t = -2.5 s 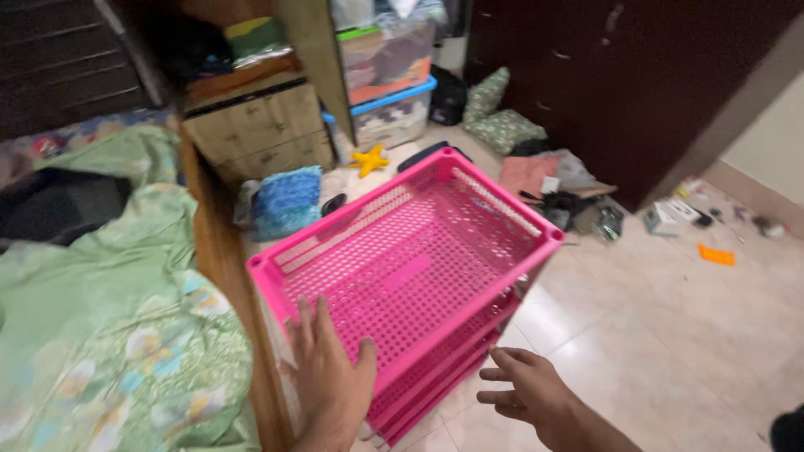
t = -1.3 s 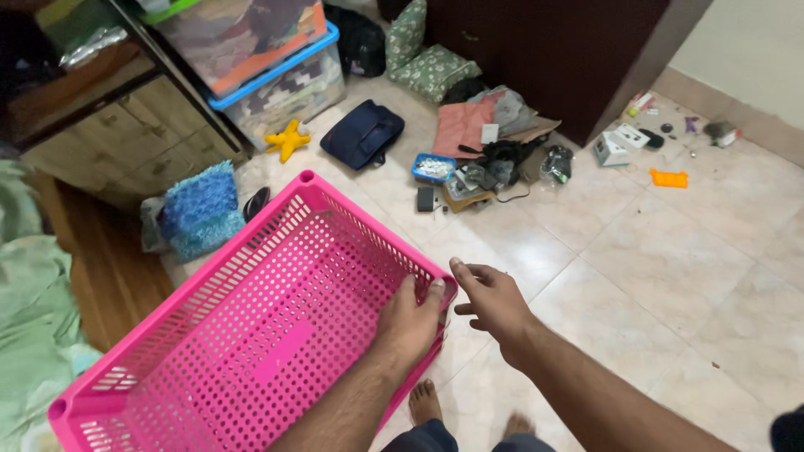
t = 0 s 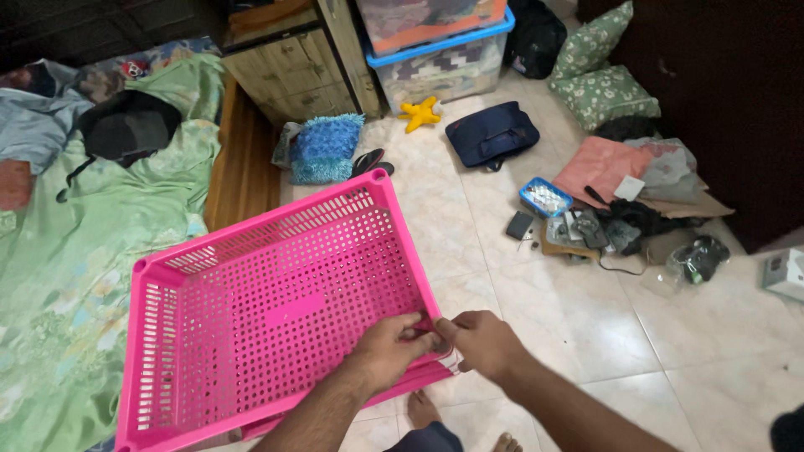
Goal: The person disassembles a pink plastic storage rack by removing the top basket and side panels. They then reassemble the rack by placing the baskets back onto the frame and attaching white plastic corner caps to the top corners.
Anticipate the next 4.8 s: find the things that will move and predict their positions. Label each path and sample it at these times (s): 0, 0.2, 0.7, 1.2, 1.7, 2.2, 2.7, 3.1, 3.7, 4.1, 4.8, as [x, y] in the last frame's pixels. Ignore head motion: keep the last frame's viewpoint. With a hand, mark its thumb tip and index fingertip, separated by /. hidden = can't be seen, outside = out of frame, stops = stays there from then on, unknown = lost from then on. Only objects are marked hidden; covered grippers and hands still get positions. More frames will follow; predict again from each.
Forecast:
pink plastic storage rack: [286, 314] [283, 304] [322, 291] [343, 274] [347, 272] [348, 285] [360, 295] [332, 322] [409, 426] outside outside
left hand: [437, 341]/[427, 319] [443, 328]/[419, 309] [444, 201]/[406, 200] [432, 174]/[434, 194] [441, 179]/[444, 196] [456, 189]/[456, 211] [203, 310]/[157, 307] [196, 395]/[210, 364] [278, 348]/[313, 322] [319, 348]/[356, 319] [361, 311]/[374, 311]
right hand: [437, 322]/[446, 339] [443, 288]/[462, 293] [434, 175]/[438, 187] [415, 158]/[416, 177] [425, 164]/[425, 174] [456, 170]/[465, 166] [506, 260]/[518, 255] [514, 335]/[516, 319] outside outside [391, 367]/[406, 367]

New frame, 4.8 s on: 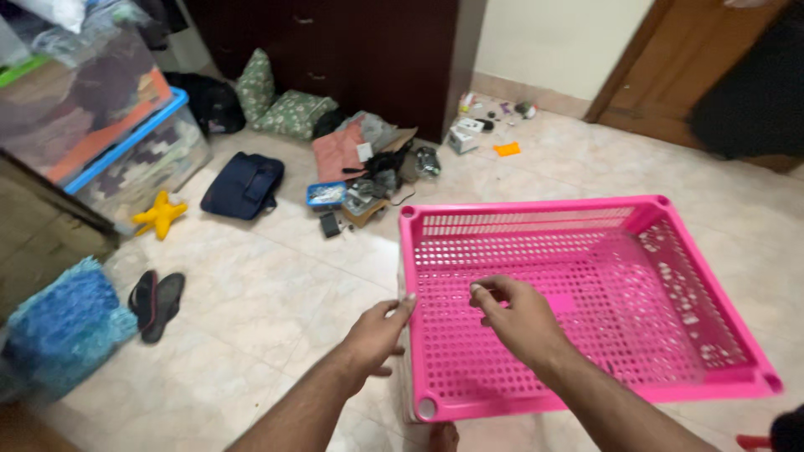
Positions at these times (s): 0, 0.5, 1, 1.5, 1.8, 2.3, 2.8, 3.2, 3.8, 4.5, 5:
pink plastic storage rack: [578, 308] [500, 277] [480, 263] [466, 244] [471, 248] [472, 243] [474, 229] [459, 226] [480, 228] [506, 261] [541, 285]
left hand: [411, 294]/[400, 302] [378, 205]/[370, 213] [384, 204]/[376, 226] [384, 203]/[374, 223] [384, 206]/[374, 225] [387, 204]/[381, 223] [392, 207]/[382, 226] [392, 194]/[389, 212] [399, 249]/[391, 217] [428, 256]/[405, 205] [678, 410]/[678, 356]
right hand: [475, 288]/[472, 287] [385, 234]/[395, 233] [398, 201]/[397, 243] [396, 199]/[393, 234] [399, 208]/[394, 245] [405, 212]/[397, 243] [407, 213]/[397, 240] [491, 255]/[525, 262] [505, 330]/[502, 336] [575, 345]/[555, 364] outside

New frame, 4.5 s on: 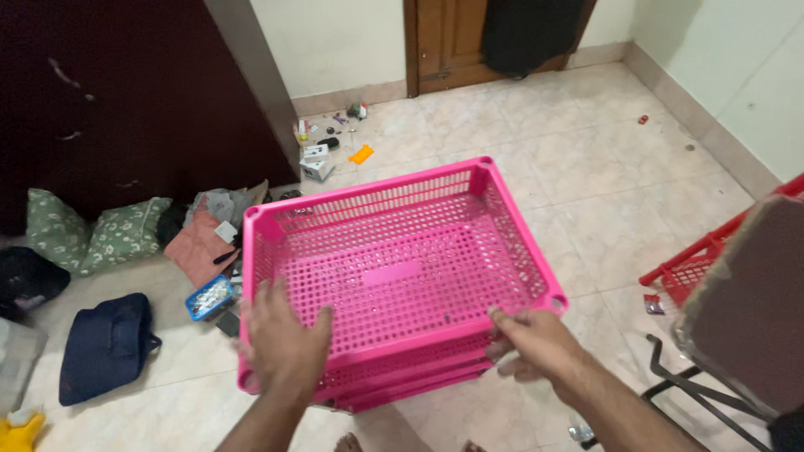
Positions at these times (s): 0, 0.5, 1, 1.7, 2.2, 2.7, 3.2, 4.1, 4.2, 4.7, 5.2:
pink plastic storage rack: [396, 282] [385, 244] stops
left hand: [330, 312]/[279, 277] [595, 323]/[571, 276] outside outside outside outside outside outside outside outside outside
right hand: [499, 311]/[494, 334] [703, 356]/[687, 362] outside outside outside outside outside outside outside outside outside

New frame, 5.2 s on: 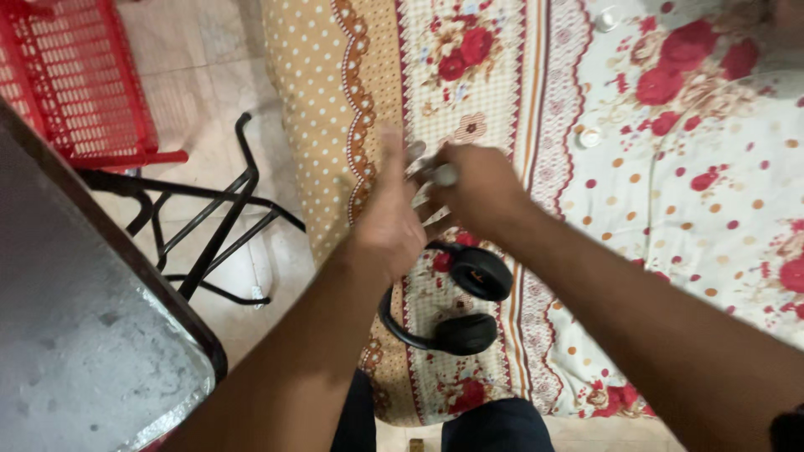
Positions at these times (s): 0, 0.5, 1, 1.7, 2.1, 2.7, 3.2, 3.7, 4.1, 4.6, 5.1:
small clear-handled screwdriver: [421, 169] [397, 208] [413, 211] [400, 212] [402, 202] [149, 280] outside outside outside outside outside
white plastic corner cap: [445, 175] [412, 205] [421, 205] [408, 213] [401, 276] outside outside outside outside outside outside
white plastic corner cap: [588, 137] [399, 190] [407, 189] [398, 196] [397, 268] hidden outside outside outside outside outside
white plastic corner cap: [607, 20] [607, 20] [573, 58] [549, 86] [486, 172] outside outside outside outside outside outside
left hand: [385, 137]/[426, 147] [372, 147]/[401, 176] [393, 145]/[420, 181] [392, 160]/[412, 197] [397, 202]/[422, 241] outside outside outside outside outside outside
right hand: [436, 193]/[440, 174] [481, 134]/[495, 89] [585, 100]/[591, 86] [547, 113]/[548, 82] [482, 198]/[484, 152] outside/[200, 408] outside outside outside outside outside

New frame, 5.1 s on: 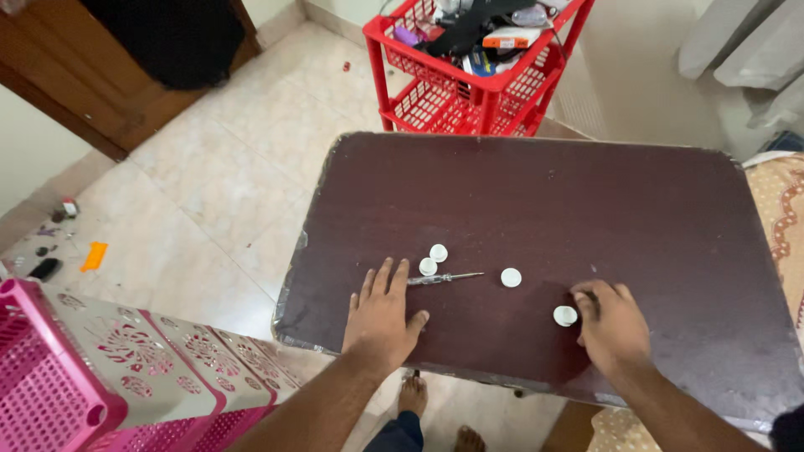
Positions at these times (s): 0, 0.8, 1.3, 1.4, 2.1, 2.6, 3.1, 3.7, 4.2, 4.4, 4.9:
pink plastic storage rack: [107, 377] [107, 377] [107, 377] [107, 377] outside outside outside outside outside outside outside
white plastic corner cap: [565, 315] [537, 300] [207, 375] [169, 390] [128, 379] [127, 372] [135, 368] [148, 369] [154, 368] [160, 374] outside
left hand: [424, 315]/[399, 259] [375, 348]/[349, 306] [188, 381]/[227, 374] [159, 394]/[192, 385] [128, 382]/[138, 376] [143, 370]/[154, 366] [147, 372]/[156, 365] [150, 367]/[158, 368] [157, 369]/[166, 370] [156, 374]/[167, 373] [177, 436]/[174, 426]
right hand: [578, 296]/[576, 293] [530, 311]/[536, 287] [211, 387]/[225, 361] [174, 404]/[187, 370] [145, 383]/[134, 364] [142, 383]/[142, 362] [152, 381]/[159, 355] [147, 366]/[182, 351] [161, 363]/[189, 347] [170, 369]/[196, 354] [196, 448]/[219, 435]

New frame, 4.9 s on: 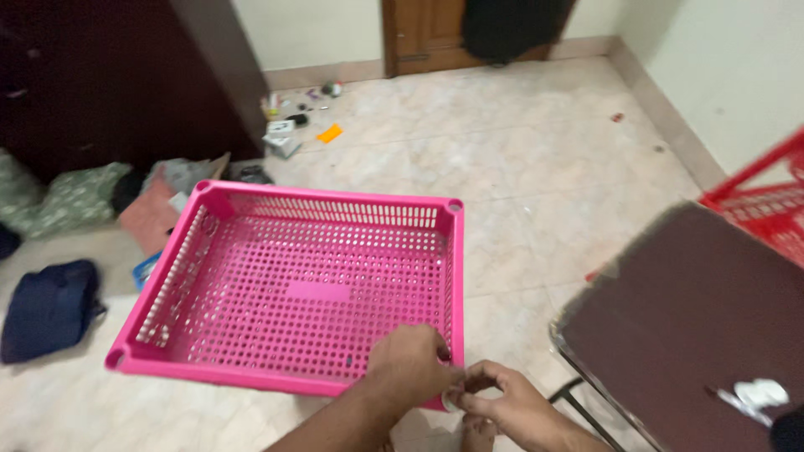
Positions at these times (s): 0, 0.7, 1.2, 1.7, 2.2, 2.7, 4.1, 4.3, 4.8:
pink plastic storage rack: [308, 291] [306, 285] [306, 285] [306, 285] [306, 285] [306, 285] [300, 305] [291, 307] [293, 309]
white plastic corner cap: [452, 399] [427, 425] [427, 425] [427, 425] [427, 425] hidden hidden hidden hidden
white plastic corner cap: outside outside outside outside [665, 336] [474, 226] [454, 207] [451, 212] [451, 219]
left hand: [462, 378]/[444, 360] [458, 374]/[431, 343] [659, 418]/[636, 397] [675, 411]/[652, 394] [508, 320]/[499, 296] [428, 290]/[413, 268] [453, 218]/[447, 238] [448, 221]/[444, 233] [447, 222]/[442, 237]
right hand: [452, 393]/[455, 390] outside/[676, 443] outside outside [653, 338]/[673, 332] [475, 233]/[487, 220] [456, 221]/[455, 209] [454, 221]/[449, 212] [453, 218]/[447, 227]

